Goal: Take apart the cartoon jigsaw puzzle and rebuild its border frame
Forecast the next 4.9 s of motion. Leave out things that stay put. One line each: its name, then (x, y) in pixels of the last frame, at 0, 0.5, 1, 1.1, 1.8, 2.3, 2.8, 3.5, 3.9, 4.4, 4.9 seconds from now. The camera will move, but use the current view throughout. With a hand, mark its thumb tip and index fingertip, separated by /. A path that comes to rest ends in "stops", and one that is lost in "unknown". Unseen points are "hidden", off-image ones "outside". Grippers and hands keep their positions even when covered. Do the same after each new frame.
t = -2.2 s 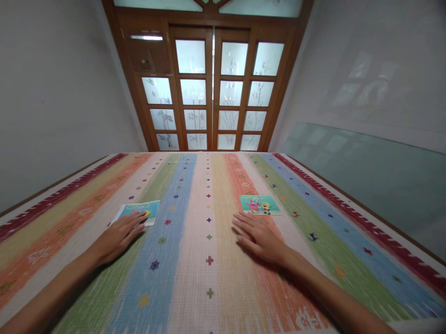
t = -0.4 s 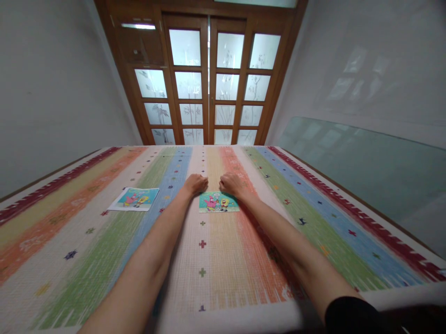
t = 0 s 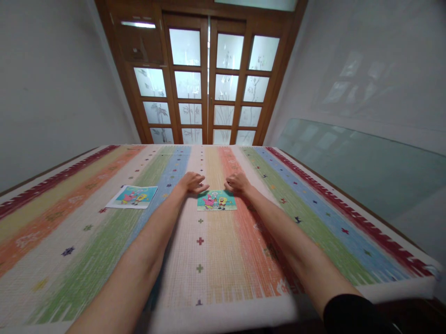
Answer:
left hand: (207, 187)/(202, 184) (212, 200)/(205, 193) (213, 201)/(206, 194) (213, 201)/(205, 194) (211, 199)/(203, 194) (211, 208)/(202, 194) (208, 209)/(200, 197) (197, 195)/(200, 188) (195, 196)/(201, 189) (198, 197)/(201, 194) (197, 198)/(203, 196)
right hand: (225, 184)/(228, 187) (220, 198)/(223, 192) (219, 200)/(223, 194) (218, 201)/(222, 194) (213, 201)/(216, 193) (215, 200)/(215, 192) (218, 205)/(222, 196) (217, 217)/(218, 196) (218, 216)/(220, 193) (218, 212)/(219, 197) (223, 206)/(220, 196)

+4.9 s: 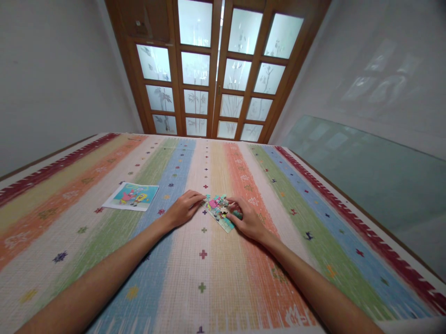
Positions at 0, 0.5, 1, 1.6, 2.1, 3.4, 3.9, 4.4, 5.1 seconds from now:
cartoon jigsaw puzzle pieces: (222, 211) (219, 210) (217, 209) (217, 211) (212, 208) (208, 207) (206, 207) (207, 208) (204, 204)
left hand: (201, 203)/(208, 200) (200, 203)/(208, 197) (199, 200)/(206, 196) (207, 217)/(208, 208) (205, 214)/(205, 205) (203, 215)/(206, 205) (200, 211)/(205, 203) (203, 215)/(205, 204) (193, 206)/(202, 202)
right hand: (228, 214)/(225, 202) (223, 217)/(224, 207) (224, 216)/(225, 215) (222, 229)/(224, 215) (219, 217)/(216, 203) (209, 218)/(204, 201) (212, 211)/(205, 202) (208, 218)/(204, 203) (206, 213)/(204, 206)

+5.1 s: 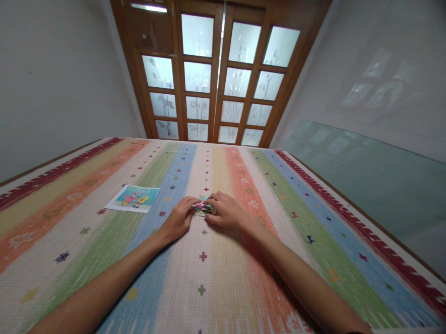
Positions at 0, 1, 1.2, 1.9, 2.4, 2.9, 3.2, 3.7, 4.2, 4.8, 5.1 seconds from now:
cartoon jigsaw puzzle pieces: (204, 207) (211, 210) (211, 211) (209, 213) (207, 211) (201, 211) (196, 210) (197, 211) (205, 212) stops
left hand: (194, 209)/(203, 205) (198, 210)/(204, 206) (197, 209)/(204, 204) (203, 211)/(202, 212) (197, 207)/(203, 205) (189, 207)/(194, 195) (183, 217)/(193, 205) (184, 203)/(188, 202) (193, 221)/(194, 201) (204, 222)/(210, 206) (201, 210)/(207, 207)
right hand: (206, 216)/(204, 209) (214, 202)/(204, 199) (216, 203)/(207, 203) (206, 204)/(199, 206) (209, 205)/(202, 204) (204, 214)/(201, 213) (201, 220)/(199, 211) (206, 208)/(200, 204) (216, 233)/(215, 204) (212, 216)/(205, 209) (211, 219)/(206, 206)

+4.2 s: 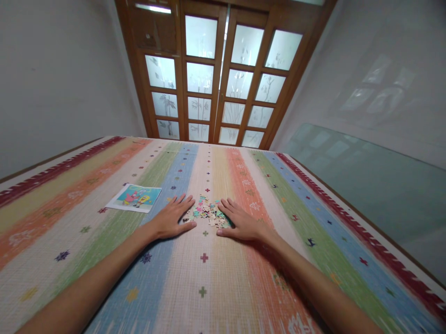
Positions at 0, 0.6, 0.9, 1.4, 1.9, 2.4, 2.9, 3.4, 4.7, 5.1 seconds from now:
cartoon jigsaw puzzle pieces: (206, 212) (208, 211) (208, 210) (205, 210) (213, 212) (208, 210) (199, 213) (195, 212) (200, 212) (203, 211)
left hand: (194, 222)/(195, 202) (205, 223)/(211, 207) (202, 211)/(209, 208) (199, 211)/(200, 191) (203, 209)/(207, 203) (199, 206)/(205, 199) (194, 197)/(197, 191) (185, 202)/(192, 187) (203, 223)/(202, 195) (208, 223)/(204, 195)
right hand: (217, 234)/(216, 205) (213, 217)/(206, 210) (212, 220)/(207, 207) (215, 215)/(208, 204) (221, 208)/(215, 202) (217, 219)/(211, 211) (216, 211)/(206, 201) (205, 222)/(201, 199) (212, 222)/(207, 209) (210, 215)/(213, 207)

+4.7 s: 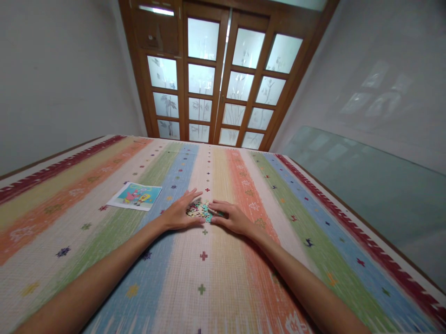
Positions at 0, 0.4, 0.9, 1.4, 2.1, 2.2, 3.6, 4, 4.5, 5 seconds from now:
cartoon jigsaw puzzle pieces: (199, 212) (202, 211) (202, 206) (199, 207) (189, 210) (187, 211) (191, 207) (193, 204) (186, 206) (171, 207)
cartoon reference picture sheet: (135, 196) (135, 196) (135, 196) (135, 196) (135, 196) (135, 196) (135, 196) (135, 196) (134, 195) (141, 203)
left hand: (203, 222)/(202, 194) (208, 222)/(204, 195) (203, 212)/(202, 191) (206, 220)/(205, 197) (183, 184)/(194, 186) (179, 182)/(192, 185) (198, 220)/(199, 194) (198, 212)/(197, 190) (150, 198)/(148, 189) (153, 210)/(152, 202)
right hand: (211, 222)/(206, 208) (209, 214)/(212, 207) (220, 209)/(220, 210) (204, 205)/(204, 206) (198, 216)/(195, 202) (198, 215)/(194, 202) (202, 210)/(198, 205) (204, 208)/(199, 199) (181, 218)/(195, 191) (168, 214)/(175, 197)

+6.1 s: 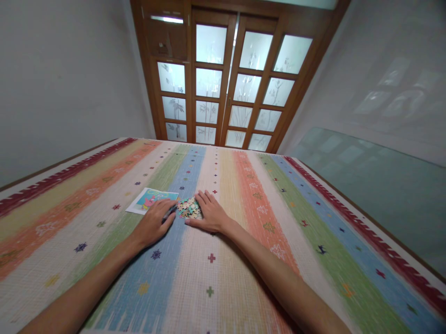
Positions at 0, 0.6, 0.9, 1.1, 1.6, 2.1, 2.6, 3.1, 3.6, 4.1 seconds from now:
cartoon jigsaw puzzle pieces: (189, 209) (197, 207) (200, 204) (200, 201) (202, 199) (198, 199) (193, 199) stops
left hand: (175, 214)/(180, 204) (204, 217)/(201, 197) (204, 209)/(203, 197) (205, 205)/(204, 193) (208, 202)/(206, 190) (207, 204)/(210, 197) (206, 209)/(212, 201) (213, 235)/(223, 222) (212, 246)/(221, 224) (212, 248)/(223, 223)
right hand: (183, 224)/(195, 195) (228, 225)/(230, 204) (228, 225)/(230, 207) (228, 225)/(229, 208) (228, 225)/(229, 208) (230, 225)/(229, 209) (234, 224)/(231, 211) (236, 239)/(231, 221) (238, 245)/(232, 224) (239, 245)/(232, 225)

